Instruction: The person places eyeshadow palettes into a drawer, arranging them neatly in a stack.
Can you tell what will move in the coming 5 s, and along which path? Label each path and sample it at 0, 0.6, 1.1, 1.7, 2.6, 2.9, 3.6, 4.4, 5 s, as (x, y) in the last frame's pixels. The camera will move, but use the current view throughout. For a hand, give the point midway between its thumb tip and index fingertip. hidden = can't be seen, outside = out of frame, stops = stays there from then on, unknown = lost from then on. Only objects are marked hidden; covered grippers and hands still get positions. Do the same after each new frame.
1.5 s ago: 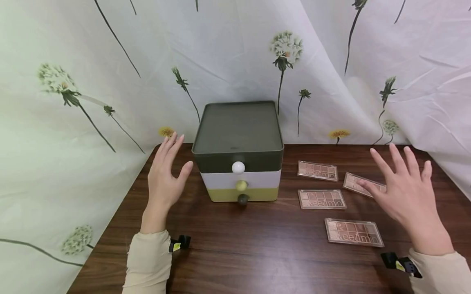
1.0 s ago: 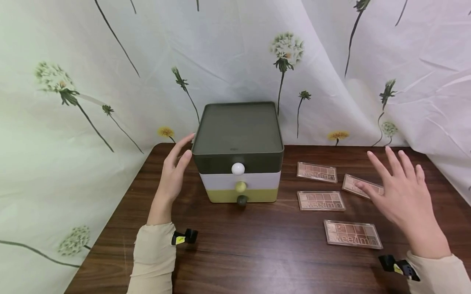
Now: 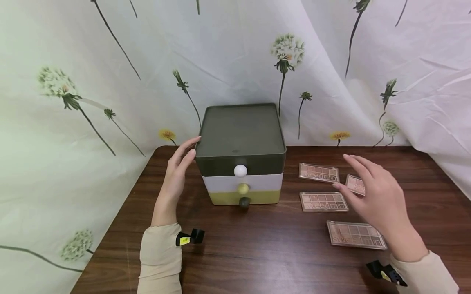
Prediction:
dark green drawer with white knob: (241, 165) (241, 165) (241, 165) (240, 165) (241, 167) (241, 169) (240, 177) (241, 183) (241, 186)
right hand: (331, 169) (284, 173) (252, 177) (232, 174) (230, 175) (231, 180) (231, 196) (232, 211) (233, 219)

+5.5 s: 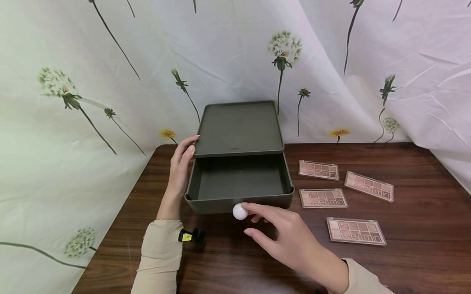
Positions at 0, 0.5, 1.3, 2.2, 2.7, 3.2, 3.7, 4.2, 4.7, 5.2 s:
eyeshadow palette: (356, 231) (356, 231) (356, 231) (355, 231) (355, 230) (353, 218) (352, 206) (341, 185) (305, 174) (262, 169)
right hand: (235, 219) (278, 229) (328, 226) (337, 231) (337, 230) (336, 220) (337, 209) (325, 190) (290, 178) (249, 175)

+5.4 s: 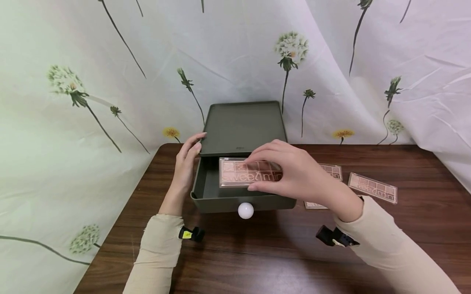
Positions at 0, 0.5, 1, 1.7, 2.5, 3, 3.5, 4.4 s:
eyeshadow palette: (252, 173) (234, 180) (236, 187) stops
right hand: (238, 179) (221, 184) (223, 189) (225, 182) (285, 177) (305, 184) (312, 190) (309, 201)

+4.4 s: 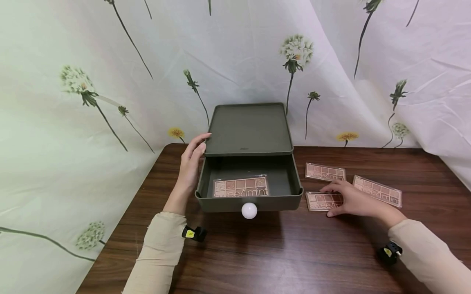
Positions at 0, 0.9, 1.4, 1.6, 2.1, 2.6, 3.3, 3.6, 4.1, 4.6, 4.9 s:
eyeshadow palette: (330, 202) (337, 190) (340, 185) (340, 183) (332, 179) (299, 173) (257, 172) (247, 175) (247, 181) stops
right hand: (313, 203) (321, 191) (324, 187) (325, 188) (315, 184) (283, 178) (240, 179) (231, 181) (230, 185) (231, 184) (238, 180)

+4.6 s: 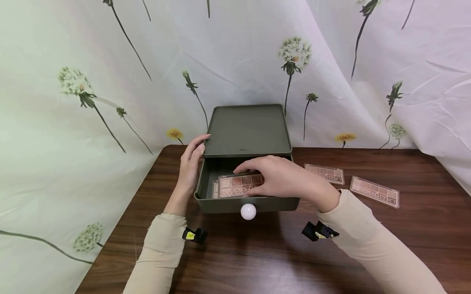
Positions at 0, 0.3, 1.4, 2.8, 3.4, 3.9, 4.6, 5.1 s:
eyeshadow palette: (325, 174) (325, 174) (325, 174) (323, 173) (323, 172) (329, 169) (335, 175) (329, 174)
right hand: (230, 185) (238, 181) (307, 166) (309, 173) (310, 172) (314, 171) (322, 177) (316, 179)

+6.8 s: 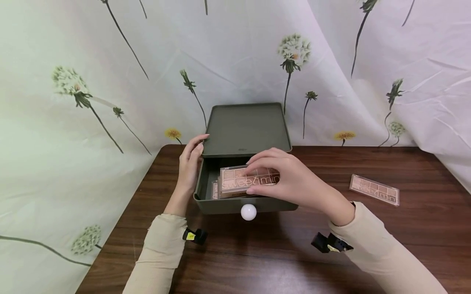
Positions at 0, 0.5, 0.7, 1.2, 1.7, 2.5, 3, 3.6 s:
right hand: (237, 184) (234, 186) (234, 187) (241, 181) (289, 174) (342, 184) (359, 185) (357, 190)

